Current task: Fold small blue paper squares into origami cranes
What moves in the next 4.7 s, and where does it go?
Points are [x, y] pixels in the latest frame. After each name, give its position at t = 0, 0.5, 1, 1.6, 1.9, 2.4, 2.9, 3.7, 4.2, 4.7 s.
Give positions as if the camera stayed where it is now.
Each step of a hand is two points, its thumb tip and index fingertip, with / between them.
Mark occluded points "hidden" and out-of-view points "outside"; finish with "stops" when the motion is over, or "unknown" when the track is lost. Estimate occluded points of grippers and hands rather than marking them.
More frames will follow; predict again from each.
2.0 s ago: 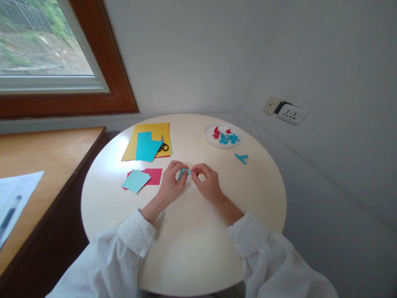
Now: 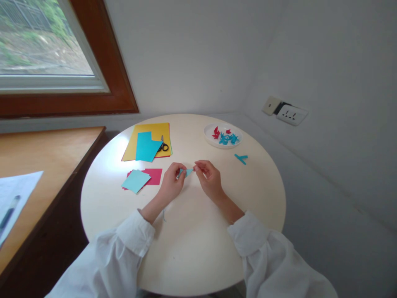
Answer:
left hand: [184, 172]/[185, 171] [187, 173]/[187, 172] [186, 174]/[189, 173] [186, 175]/[188, 175] [185, 175]/[188, 176] [190, 172]/[188, 172] [193, 174]/[192, 175] [188, 171]/[187, 171] [189, 172]/[187, 173] [190, 173]/[190, 175]
right hand: [195, 168]/[195, 164] [193, 170]/[192, 168] [192, 172]/[189, 169] [191, 173]/[186, 170] [190, 173]/[185, 172] [196, 168]/[192, 167] [194, 174]/[193, 171] [200, 171]/[196, 170] [194, 176]/[193, 173] [192, 177]/[194, 174]

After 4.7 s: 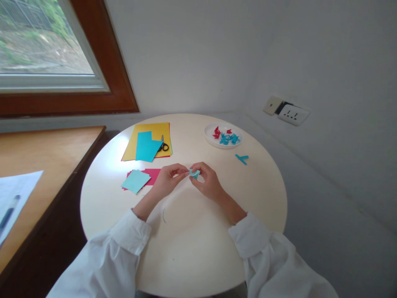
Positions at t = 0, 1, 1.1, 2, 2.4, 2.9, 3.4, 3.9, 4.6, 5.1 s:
left hand: [190, 173]/[189, 175] [188, 173]/[187, 174] [187, 173]/[186, 174] [187, 176]/[187, 178] [186, 176]/[185, 176] [187, 178]/[186, 178] [186, 179]/[185, 179] [188, 179]/[181, 174] [190, 178]/[185, 175] [189, 177]/[185, 176]

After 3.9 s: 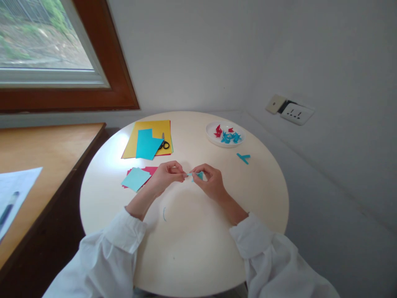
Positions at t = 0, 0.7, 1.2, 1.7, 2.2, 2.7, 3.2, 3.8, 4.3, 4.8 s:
left hand: [189, 177]/[181, 173] [191, 176]/[186, 174] [189, 176]/[186, 174] [192, 176]/[189, 174] [193, 171]/[186, 171] stops

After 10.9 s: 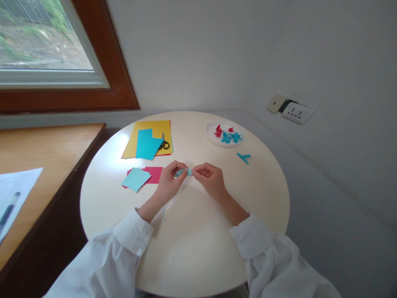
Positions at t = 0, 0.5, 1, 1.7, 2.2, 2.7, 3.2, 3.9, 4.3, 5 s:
left hand: [188, 170]/[186, 170] [188, 170]/[184, 171] [188, 170]/[183, 171] [187, 169]/[181, 170] [186, 169]/[180, 169] [186, 172]/[183, 171] [186, 173]/[184, 171] [185, 168]/[181, 164] [185, 170]/[184, 170] [192, 173]/[186, 171]
right hand: [192, 173]/[194, 173] [192, 173]/[195, 173] [192, 173]/[194, 173] [192, 172]/[195, 167] [191, 172]/[193, 163] [190, 174]/[190, 165] [189, 175]/[190, 166] [196, 168]/[196, 165] [196, 169]/[195, 166] [195, 169]/[193, 170]

